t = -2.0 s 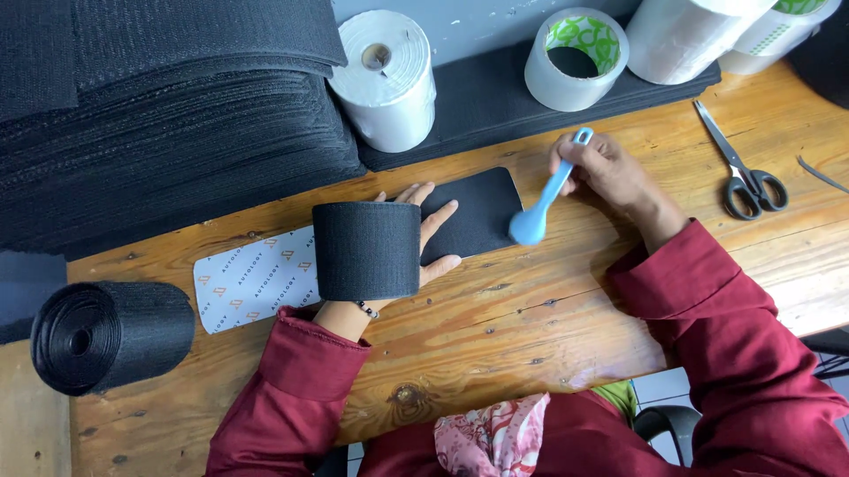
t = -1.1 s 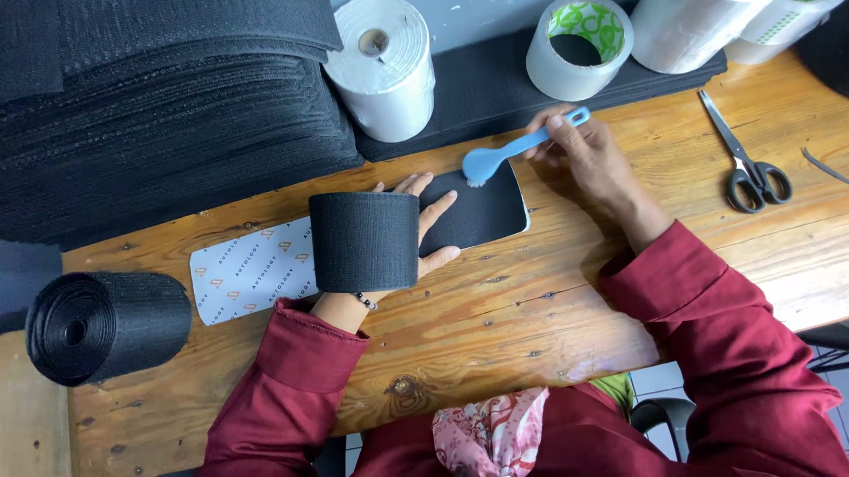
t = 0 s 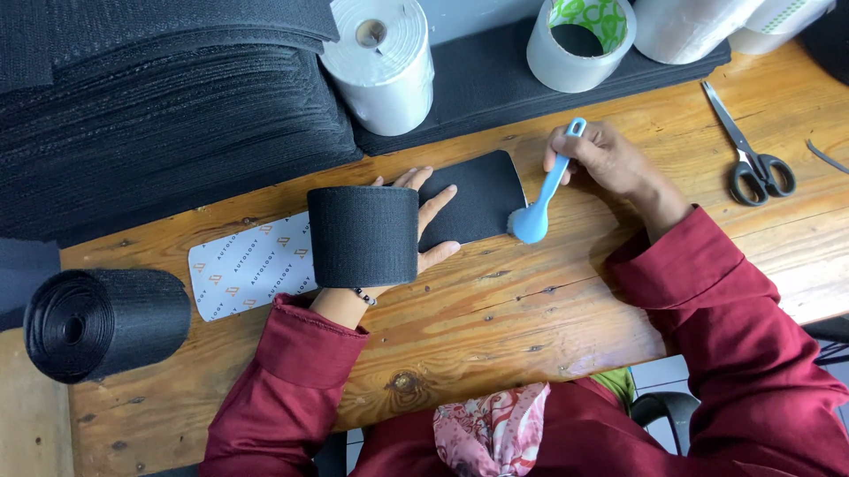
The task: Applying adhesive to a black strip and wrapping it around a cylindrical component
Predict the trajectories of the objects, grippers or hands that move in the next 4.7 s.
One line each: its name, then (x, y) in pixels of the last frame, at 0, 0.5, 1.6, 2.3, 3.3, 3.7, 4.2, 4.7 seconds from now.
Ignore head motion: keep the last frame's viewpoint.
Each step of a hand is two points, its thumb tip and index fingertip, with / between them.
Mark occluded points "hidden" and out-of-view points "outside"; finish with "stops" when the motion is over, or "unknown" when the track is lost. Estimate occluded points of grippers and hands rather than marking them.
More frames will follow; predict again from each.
light blue plastic brush: (549, 187) (539, 129) (546, 181) (532, 123) (537, 124) (544, 169) (535, 177) (549, 176)
left hand: (455, 242)/(458, 182) (455, 245)/(453, 188) (455, 241)/(459, 182) (454, 241)/(458, 181) (455, 242)/(459, 183) (455, 240)/(458, 179) (455, 242)/(451, 181) (450, 243)/(436, 174)
right hand: (550, 145)/(545, 172) (579, 92)/(554, 114) (555, 131)/(546, 160) (571, 91)/(548, 103) (571, 90)/(549, 105) (562, 120)/(547, 142) (551, 130)/(538, 153) (562, 129)/(549, 160)

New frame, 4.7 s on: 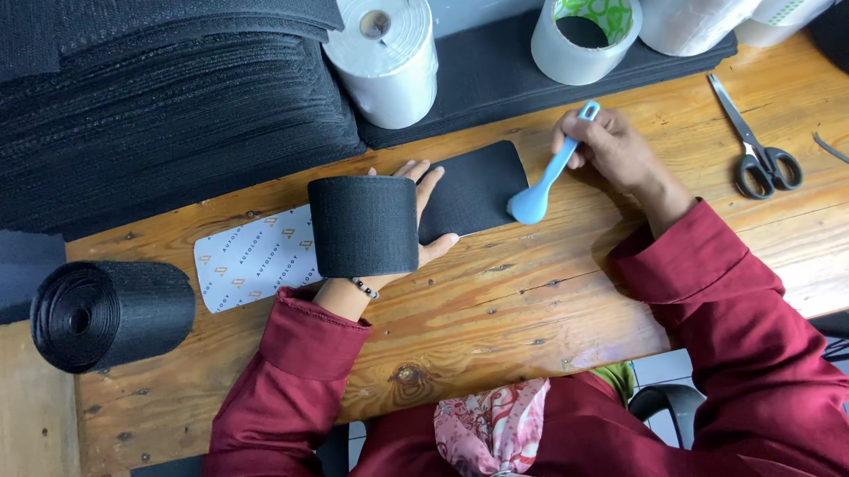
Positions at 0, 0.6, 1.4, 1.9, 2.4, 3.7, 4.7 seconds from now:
light blue plastic brush: (553, 170) (562, 159) (541, 156) (514, 125) (537, 165) (495, 140) (539, 124)
right hand: (567, 121)/(554, 153) (575, 107)/(566, 139) (561, 108)/(547, 138) (545, 93)/(523, 109) (551, 116)/(536, 150) (517, 114)/(498, 131) (571, 83)/(545, 107)

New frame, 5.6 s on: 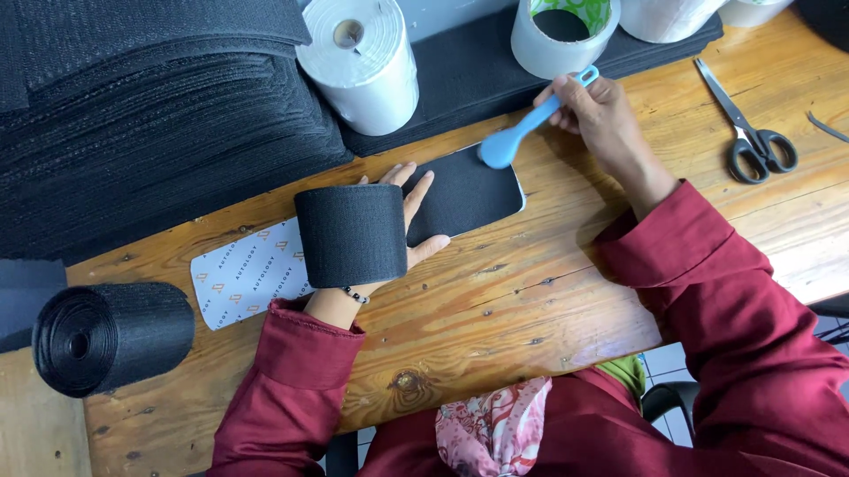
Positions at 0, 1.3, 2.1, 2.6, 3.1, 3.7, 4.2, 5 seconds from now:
light blue plastic brush: (531, 122) (517, 132) (526, 112) (522, 116) (516, 125) (553, 95) (551, 158) (553, 153)
right hand: (558, 75)/(538, 103) (543, 88)/(521, 116) (560, 71)/(534, 97) (552, 72)/(528, 93) (542, 85)/(522, 102) (531, 99)/(533, 127) (495, 167)/(511, 150) (486, 165)/(489, 130)

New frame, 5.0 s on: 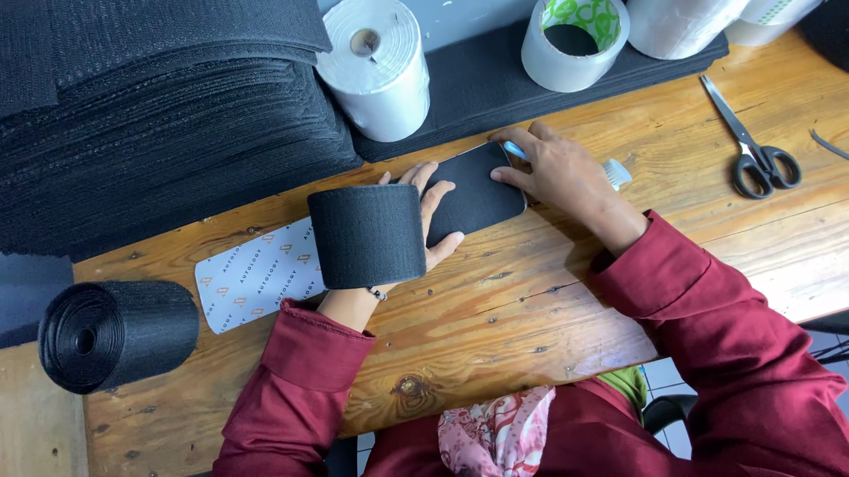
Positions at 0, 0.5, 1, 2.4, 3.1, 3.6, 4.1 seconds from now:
light blue plastic brush: (561, 163) (562, 163) (563, 161) (534, 164) (537, 155) (541, 130) (538, 136)
left hand: (459, 233)/(453, 182) (461, 237)/(468, 183) (461, 247)/(467, 188) (458, 244)/(467, 196) (458, 243)/(471, 193) (458, 242)/(470, 193) (451, 245)/(463, 190)
right hand: (494, 173)/(498, 139) (497, 181)/(500, 140) (494, 186)/(498, 146) (548, 114)/(537, 146) (554, 107)/(537, 134) (568, 94)/(548, 118) (560, 104)/(543, 121)

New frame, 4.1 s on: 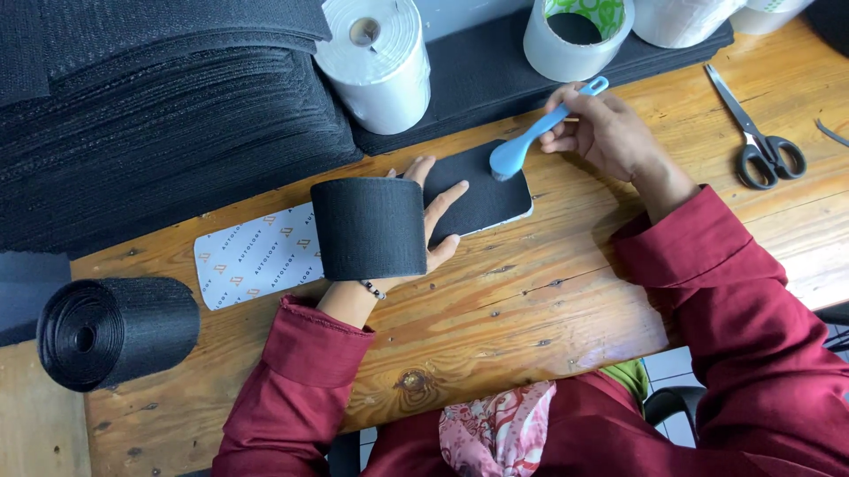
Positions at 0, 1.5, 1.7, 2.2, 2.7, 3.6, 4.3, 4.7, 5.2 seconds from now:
light blue plastic brush: (541, 129) (526, 144) (518, 151) (514, 129) (516, 124) (510, 149) (508, 165) (508, 166) (504, 158)
long black fabric strip: (418, 213) (424, 217) (426, 217) (428, 216) (409, 211) (400, 211) (405, 210) (408, 211) (411, 214)
white patterned backing card: (284, 248) (298, 245) (302, 244) (305, 246) (469, 235) stops
left hand: (454, 239)/(465, 183) (454, 233)/(460, 176) (458, 231)/(464, 181) (465, 230)/(462, 168) (397, 261)/(383, 192) (389, 258)/(377, 195) (392, 256)/(383, 196) (395, 256)/(385, 196) (400, 261)/(384, 200)
right hand: (563, 96)/(546, 113) (536, 136)/(527, 131) (549, 137)/(533, 134) (539, 106)/(527, 108) (540, 104)/(528, 105) (528, 121)/(519, 125) (522, 132)/(513, 138) stops

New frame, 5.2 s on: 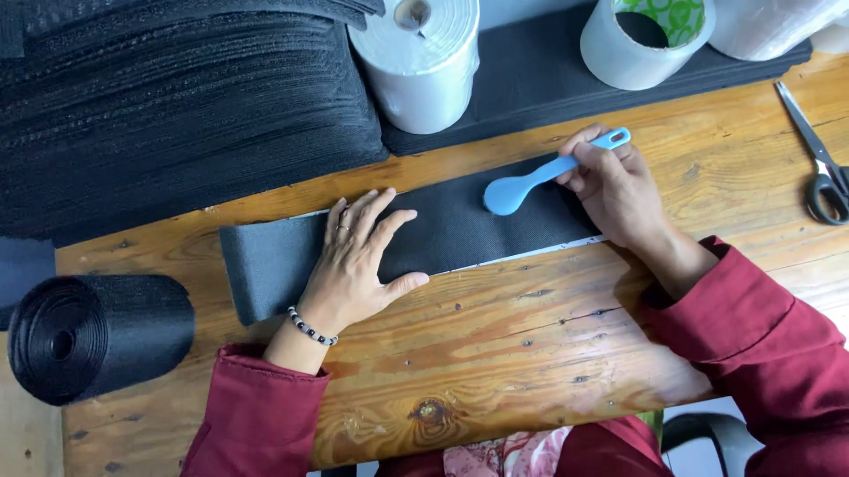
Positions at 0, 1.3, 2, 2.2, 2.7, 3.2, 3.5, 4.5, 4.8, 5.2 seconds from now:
light blue plastic brush: (549, 171) (537, 147) (540, 146) (543, 143) (532, 180) (546, 189) (538, 162) (545, 184) (548, 158) (555, 149)
long black fabric strip: (442, 227) (441, 230) (432, 225) (433, 225) (437, 223) (450, 218) (450, 218) (473, 212) (478, 209) (484, 204)
left hand: (426, 278)/(413, 209) (429, 278)/(425, 215) (402, 284)/(393, 201) (401, 285)/(388, 204) (409, 280)/(403, 211) (409, 278)/(399, 212) (398, 281)/(389, 205) (395, 280)/(385, 210) (391, 279)/(388, 213) (389, 276)/(380, 208)
right hand: (576, 144)/(564, 147) (565, 125)/(556, 126) (568, 122)/(559, 126) (573, 120)/(564, 125) (552, 151)/(542, 159) (559, 156)/(550, 166) (561, 138)/(554, 146) (560, 157)/(554, 169) (569, 131)/(566, 138) (581, 125)/(573, 133)

